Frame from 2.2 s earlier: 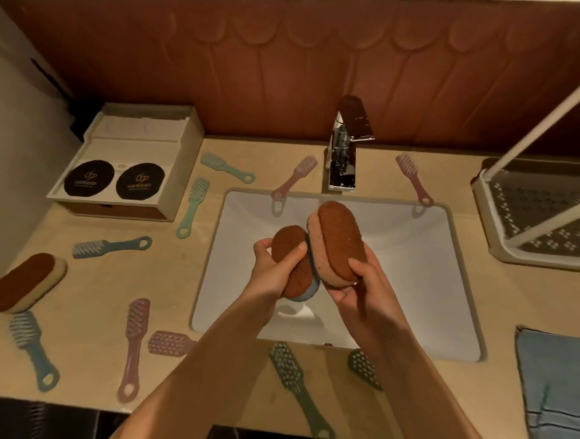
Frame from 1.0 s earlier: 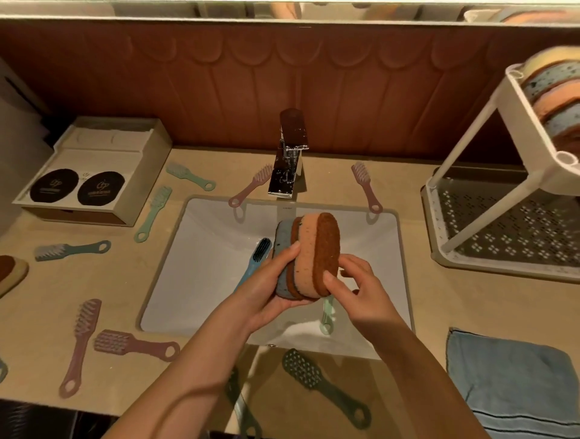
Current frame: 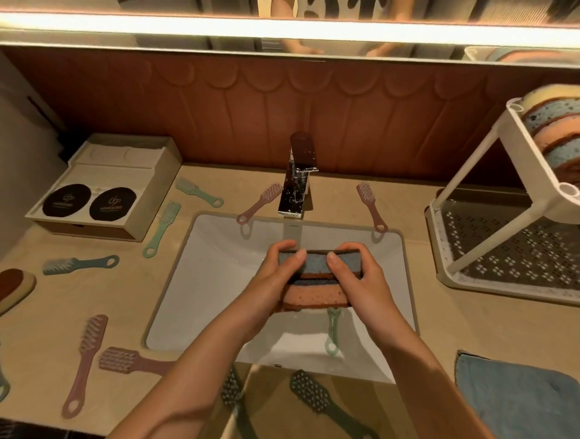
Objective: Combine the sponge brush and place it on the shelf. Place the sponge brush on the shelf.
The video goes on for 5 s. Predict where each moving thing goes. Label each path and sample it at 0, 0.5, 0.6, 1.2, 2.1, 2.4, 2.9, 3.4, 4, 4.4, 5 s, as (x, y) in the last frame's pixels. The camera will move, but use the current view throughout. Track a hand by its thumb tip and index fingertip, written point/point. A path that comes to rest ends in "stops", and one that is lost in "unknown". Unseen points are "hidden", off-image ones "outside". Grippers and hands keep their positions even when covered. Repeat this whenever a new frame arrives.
blue sponge with brown pad: (317, 265) (317, 253) (318, 249) (335, 251) (497, 143) outside outside outside outside outside outside
orange sponge with brown pad: (315, 295) (317, 286) (319, 286) (330, 287) (481, 191) outside outside outside outside outside outside
left hand: (302, 248)/(305, 243) (313, 236)/(303, 240) (317, 233)/(309, 241) (344, 242)/(330, 255) (556, 131)/(526, 129) outside outside outside outside outside (241, 262)/(243, 242)
right hand: (328, 254)/(332, 249) (328, 227)/(324, 241) (330, 222)/(325, 239) (344, 244)/(340, 262) outside outside outside outside outside outside (279, 250)/(276, 246)

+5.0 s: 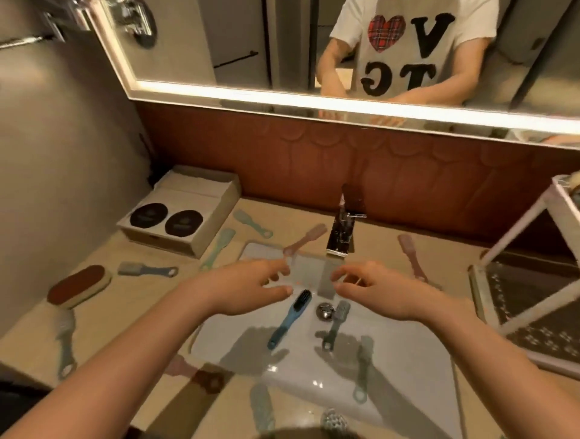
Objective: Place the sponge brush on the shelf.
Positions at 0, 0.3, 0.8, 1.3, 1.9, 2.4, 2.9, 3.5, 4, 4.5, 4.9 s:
yellow sponge with brown pad: (79, 286) (79, 286) (68, 283) (78, 282) (161, 248) (245, 266) (318, 284) (380, 291) (409, 298) (505, 266) outside
left hand: (295, 286)/(295, 271) (184, 313)/(183, 298) (90, 296)/(65, 269) (88, 290)/(69, 276) (178, 263)/(169, 234) (246, 253)/(250, 243) (323, 275)/(319, 271) (381, 271)/(385, 281) (411, 280)/(383, 289) (486, 246)/(457, 255) outside
right hand: (329, 281)/(324, 278) (233, 301)/(233, 305) (196, 301)/(206, 302) (210, 305)/(215, 309) (194, 254)/(193, 258) (264, 269)/(271, 250) (325, 280)/(330, 267) (380, 273)/(366, 284) (407, 277)/(394, 300) (499, 248)/(491, 246) outside

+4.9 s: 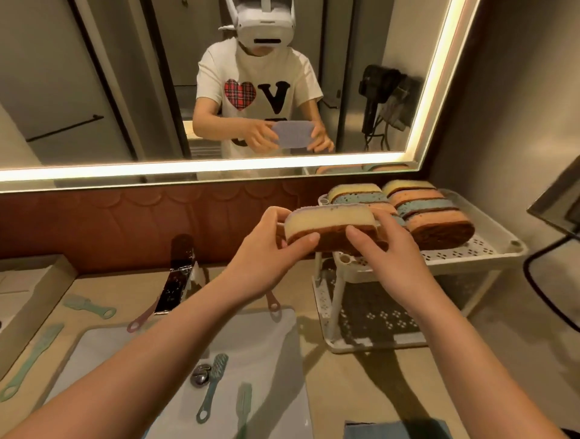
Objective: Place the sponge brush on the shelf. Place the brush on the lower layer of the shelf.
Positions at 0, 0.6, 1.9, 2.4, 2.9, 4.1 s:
yellow sponge with brown pad: (331, 227) (387, 245) stops
green brush: outside outside outside outside outside (367, 344)
green brush: outside outside outside outside outside (259, 394)
left hand: (318, 230)/(305, 215) (375, 245)/(367, 222) (173, 340)/(194, 323) outside outside (234, 375)/(236, 374)
right hand: (349, 226)/(353, 203) (405, 237)/(411, 234) (199, 348)/(199, 337) outside outside (355, 339)/(354, 320)

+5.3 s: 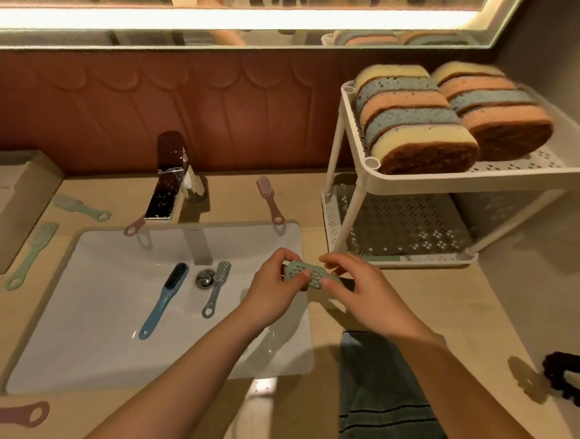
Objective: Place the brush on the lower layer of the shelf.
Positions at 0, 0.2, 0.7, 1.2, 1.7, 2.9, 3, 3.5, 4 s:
green brush: (319, 278) (341, 275) (387, 249) (372, 243) (373, 243) hidden hidden hidden hidden
light green brush: (242, 313) (242, 313) (242, 313) (242, 313) (242, 313) (242, 313) (242, 313) (244, 315) (219, 319)
gray-blue brush: (217, 289) (217, 289) (217, 289) (217, 289) (217, 289) (217, 289) (217, 289) (216, 288) (195, 304)
left hand: (307, 268)/(302, 264) (327, 263)/(324, 260) (360, 227)/(351, 214) (356, 223)/(346, 223) (356, 229)/(350, 216) (181, 316)/(174, 321) (192, 313)/(185, 316) (211, 303)/(203, 293) (197, 313)/(194, 316)
right hand: (320, 275)/(315, 257) (337, 276)/(334, 259) (383, 246)/(383, 236) (368, 239)/(360, 233) (369, 243)/(361, 230) (235, 320)/(249, 319) (234, 318)/(249, 316) (250, 322)/(251, 322) (223, 319)/(215, 327)

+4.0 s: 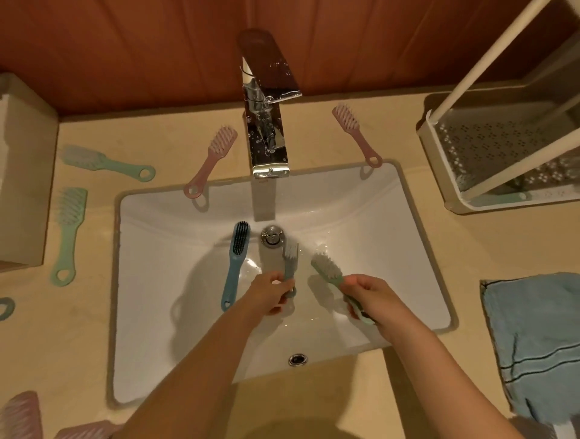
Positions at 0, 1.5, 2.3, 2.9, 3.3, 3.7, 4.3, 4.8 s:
light green brush: (342, 287) (504, 172) (479, 168) (489, 170) stops
gray-blue brush: (289, 270) (417, 252) (426, 261) (514, 245) (552, 169) (482, 146) (459, 153) (478, 154)
left hand: (294, 280)/(293, 284) (418, 258)/(434, 263) (428, 275)/(445, 278) (517, 263)/(526, 269) (573, 177)/(537, 142) (543, 161)/(525, 151) (533, 162)/(514, 150) (531, 173)/(515, 150)
right hand: (342, 286)/(339, 296) (520, 169)/(513, 160) (501, 169)/(491, 149) (535, 229)/(571, 216) (567, 170)/(567, 151) (503, 132)/(501, 118) (473, 140)/(468, 130) (512, 175)/(501, 175)

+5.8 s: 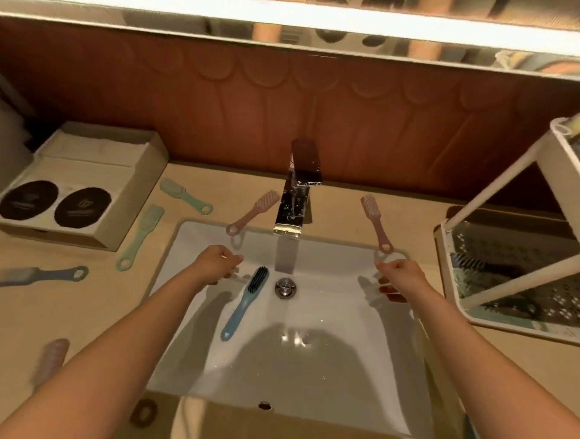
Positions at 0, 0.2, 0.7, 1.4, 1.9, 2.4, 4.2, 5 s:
pink brush: (377, 224) (377, 224) (374, 223) (343, 255) (369, 340) (441, 363) (472, 246) (570, 284)
pink brush: (253, 213) (253, 213) (248, 214) (247, 275) (319, 307) (390, 315) (420, 300) (479, 349)
left hand: (242, 253)/(234, 261) (236, 233)/(228, 240) (234, 226)/(232, 233) (248, 283)/(255, 288) (330, 310)/(332, 320) (405, 335)/(394, 333) (417, 304)/(426, 306) (451, 347)/(477, 364)
right hand: (374, 261)/(378, 274) (372, 251)/(376, 268) (375, 245)/(371, 254) (367, 278)/(368, 289) (420, 352)/(435, 369) (467, 355)/(461, 322) (476, 246)/(480, 239) (491, 337)/(499, 317)

